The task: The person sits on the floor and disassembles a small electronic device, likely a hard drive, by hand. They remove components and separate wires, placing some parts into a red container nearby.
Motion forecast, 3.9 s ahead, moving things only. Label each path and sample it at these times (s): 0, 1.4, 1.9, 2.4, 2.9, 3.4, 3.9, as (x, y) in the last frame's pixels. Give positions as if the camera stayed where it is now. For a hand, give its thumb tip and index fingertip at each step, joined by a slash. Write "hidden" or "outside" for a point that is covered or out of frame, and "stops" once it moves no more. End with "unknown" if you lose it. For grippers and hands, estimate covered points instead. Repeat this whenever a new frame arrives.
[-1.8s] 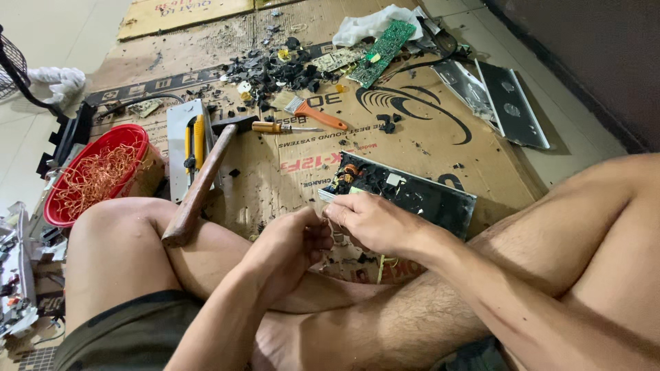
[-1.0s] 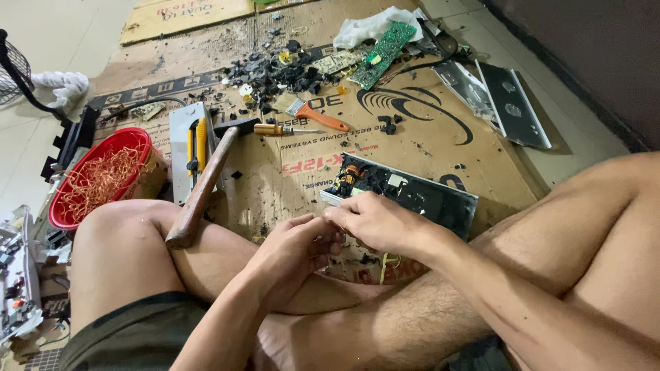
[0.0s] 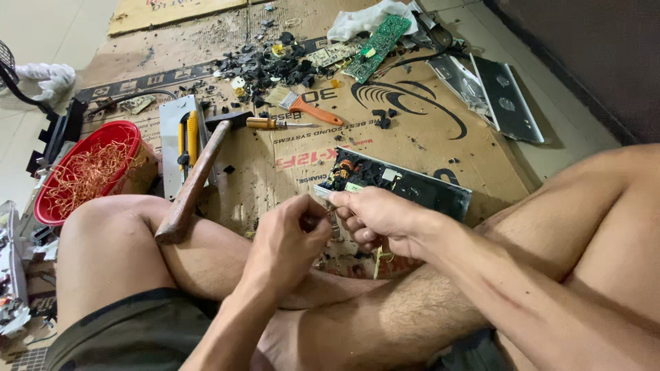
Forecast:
small copper wire coil: (330, 213) (312, 198) (318, 209) (325, 215) (325, 213) (327, 221) (319, 214)
left hand: (326, 220)/(324, 220) (310, 205)/(312, 202) (317, 206)/(319, 200) (325, 212)/(326, 214) (325, 214)/(326, 211) (329, 222)/(329, 230) (318, 210)/(319, 215)
right hand: (329, 194)/(340, 215) (352, 155)/(357, 152) (324, 212)/(322, 218) (328, 224)/(327, 228) (329, 211)/(331, 220) (328, 218)/(330, 218) (325, 216)/(322, 216)

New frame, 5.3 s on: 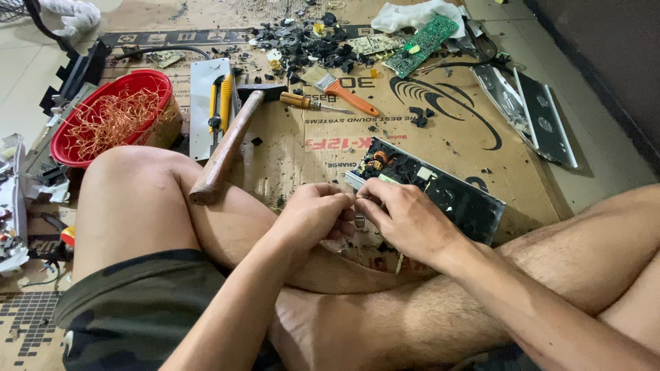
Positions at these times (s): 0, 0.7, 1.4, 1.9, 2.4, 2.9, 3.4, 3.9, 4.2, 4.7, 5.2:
left hand: (355, 199)/(354, 203) (355, 194)/(356, 198) (353, 195)/(352, 200) (354, 199)/(355, 195) (350, 202)/(345, 205) (351, 200)/(355, 201) (352, 201)/(354, 204) (349, 194)/(348, 197) (350, 190)/(350, 187) (355, 192)/(356, 186) (357, 197)/(357, 200)
right hand: (363, 198)/(355, 205) (363, 191)/(358, 192) (375, 189)/(368, 184) (363, 189)/(375, 207) (360, 205)/(361, 200) (360, 196)/(370, 205) (360, 198)/(365, 198) (365, 201)/(361, 201) (354, 201)/(354, 200) (367, 185)/(365, 195) (360, 195)/(360, 202)

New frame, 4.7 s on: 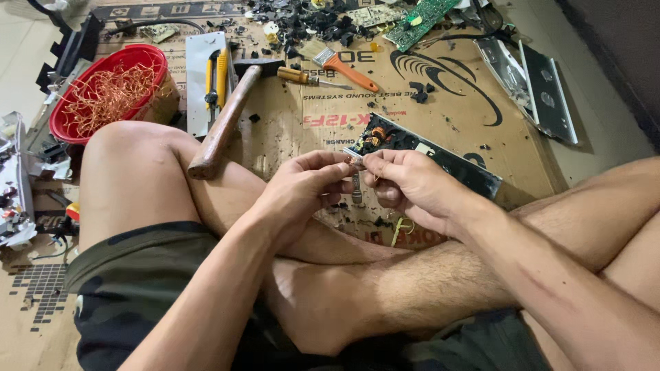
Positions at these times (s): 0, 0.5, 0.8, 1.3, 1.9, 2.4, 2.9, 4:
small copper wire coil: (357, 165) (356, 171) (356, 172) (353, 170) (352, 171) (358, 177) (360, 178) (362, 170)
left hand: (351, 166)/(352, 160) (353, 171)/(354, 174) (353, 170)/(349, 168) (350, 163)/(352, 174) (349, 165)/(355, 172) (357, 172)/(355, 179) (354, 178)/(356, 184) (357, 173)/(356, 165)
right hand: (363, 158)/(361, 168) (356, 169)/(357, 176) (359, 175)/(358, 178) (355, 175)/(353, 176) (358, 173)/(353, 174) (363, 180)/(358, 182) (370, 179)/(367, 180) (371, 166)/(369, 179)

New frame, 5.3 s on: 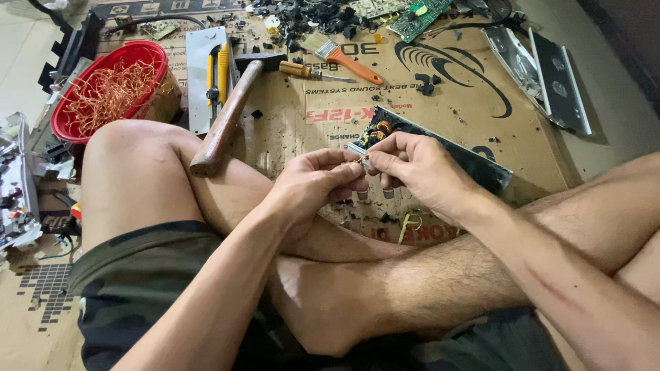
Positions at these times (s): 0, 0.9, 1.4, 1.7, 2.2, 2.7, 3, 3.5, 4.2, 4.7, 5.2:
small copper wire coil: (364, 162) (365, 160) (363, 165) (364, 168) (371, 178) (362, 166) (358, 163) (346, 159) (358, 168) stops
left hand: (363, 165)/(362, 158) (365, 164)/(370, 171) (369, 167)/(359, 176) (375, 176)/(368, 167) (367, 175)/(371, 179) (363, 167)/(366, 169) (353, 157)/(355, 158) (339, 152)/(343, 160) (361, 165)/(364, 163) (359, 166)/(360, 173) (354, 159)/(358, 163)
right hand: (369, 152)/(368, 153) (368, 153)/(366, 154) (368, 157)/(365, 160) (374, 165)/(367, 171) (376, 177)/(375, 203) (372, 163)/(371, 184) (367, 162)/(365, 186) (377, 175)/(368, 177) (364, 163)/(375, 196) (364, 173)/(361, 178) (367, 178)/(360, 187)

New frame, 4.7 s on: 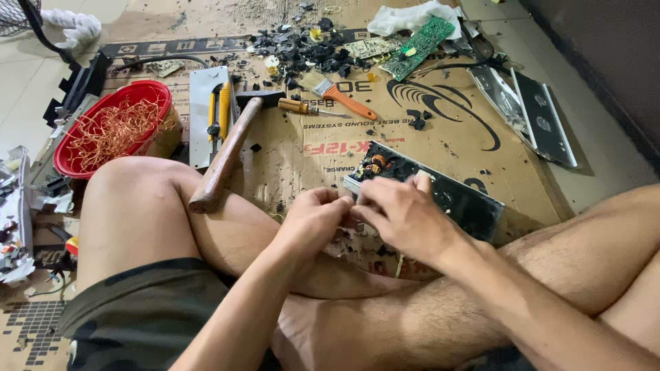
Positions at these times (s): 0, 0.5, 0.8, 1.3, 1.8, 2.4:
small copper wire coil: (352, 206) (354, 204) (352, 205) (352, 207) (350, 207) (355, 192)
left hand: (354, 200)/(356, 207) (350, 194)/(353, 197) (350, 196)/(349, 199) (352, 199)/(348, 203) (348, 206)/(353, 209) (346, 187)/(354, 189)
right hand: (360, 208)/(356, 212) (362, 212)/(356, 221) (361, 208)/(361, 212) (359, 209)/(360, 214) (363, 208)/(358, 212) (363, 184)/(356, 213)

